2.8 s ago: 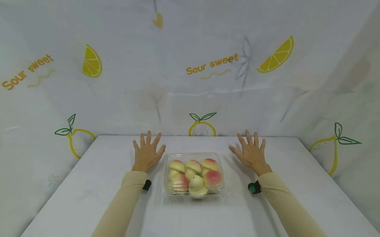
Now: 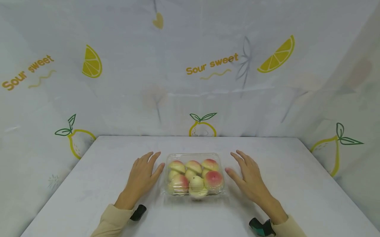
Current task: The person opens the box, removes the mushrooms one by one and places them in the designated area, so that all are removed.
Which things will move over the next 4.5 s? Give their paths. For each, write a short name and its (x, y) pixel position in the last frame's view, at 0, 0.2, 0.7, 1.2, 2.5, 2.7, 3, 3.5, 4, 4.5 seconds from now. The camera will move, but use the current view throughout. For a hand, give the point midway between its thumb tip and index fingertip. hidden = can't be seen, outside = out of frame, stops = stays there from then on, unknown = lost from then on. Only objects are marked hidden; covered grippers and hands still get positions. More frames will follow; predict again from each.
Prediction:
left hand: (165, 160) (166, 162) (166, 170) (167, 173) (168, 178) (168, 178) (168, 178) (166, 186) (168, 194) (169, 193)
right hand: (234, 162) (233, 164) (229, 171) (227, 177) (226, 186) (226, 187) (227, 189) (228, 193) stops

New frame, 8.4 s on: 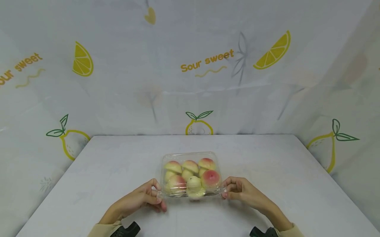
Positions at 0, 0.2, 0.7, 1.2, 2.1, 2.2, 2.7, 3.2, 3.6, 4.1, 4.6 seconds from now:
left hand: (165, 197) (164, 198) (164, 198) (163, 198) (162, 186) (162, 185) (163, 180) (164, 178) stops
right hand: (227, 194) (227, 194) (227, 194) (227, 195) (226, 196) (226, 195) (227, 189) (226, 182) (226, 179) (226, 178) (224, 174)

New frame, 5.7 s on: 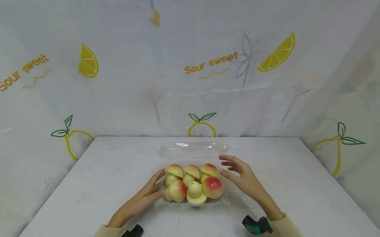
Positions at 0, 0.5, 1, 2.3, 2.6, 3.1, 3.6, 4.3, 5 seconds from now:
right hand: (223, 164) (223, 160) (220, 170) (213, 191) (213, 191) (211, 191) (213, 192) (215, 190) (214, 187)

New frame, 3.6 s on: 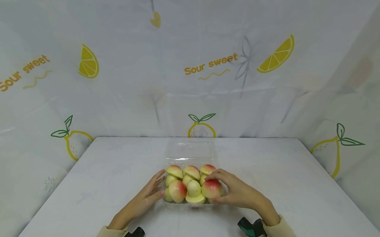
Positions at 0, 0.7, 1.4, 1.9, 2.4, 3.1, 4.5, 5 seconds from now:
pale yellow toy mushroom with red cap: (212, 190) (212, 189) (212, 187) (215, 184) (220, 176) (229, 166) (241, 159) (242, 158)
right hand: (213, 192) (215, 190) (214, 187) (218, 184) (222, 175) (232, 163) (244, 155) (246, 154)

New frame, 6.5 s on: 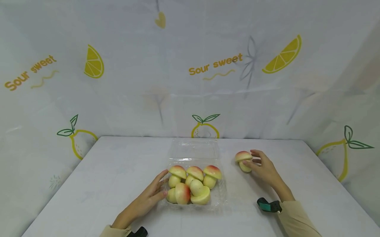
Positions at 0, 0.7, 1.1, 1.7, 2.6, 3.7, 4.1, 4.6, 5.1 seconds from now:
right hand: (252, 156) (250, 157) (255, 156) (256, 155) (257, 155) (233, 163) (225, 168) (220, 173) (216, 177)

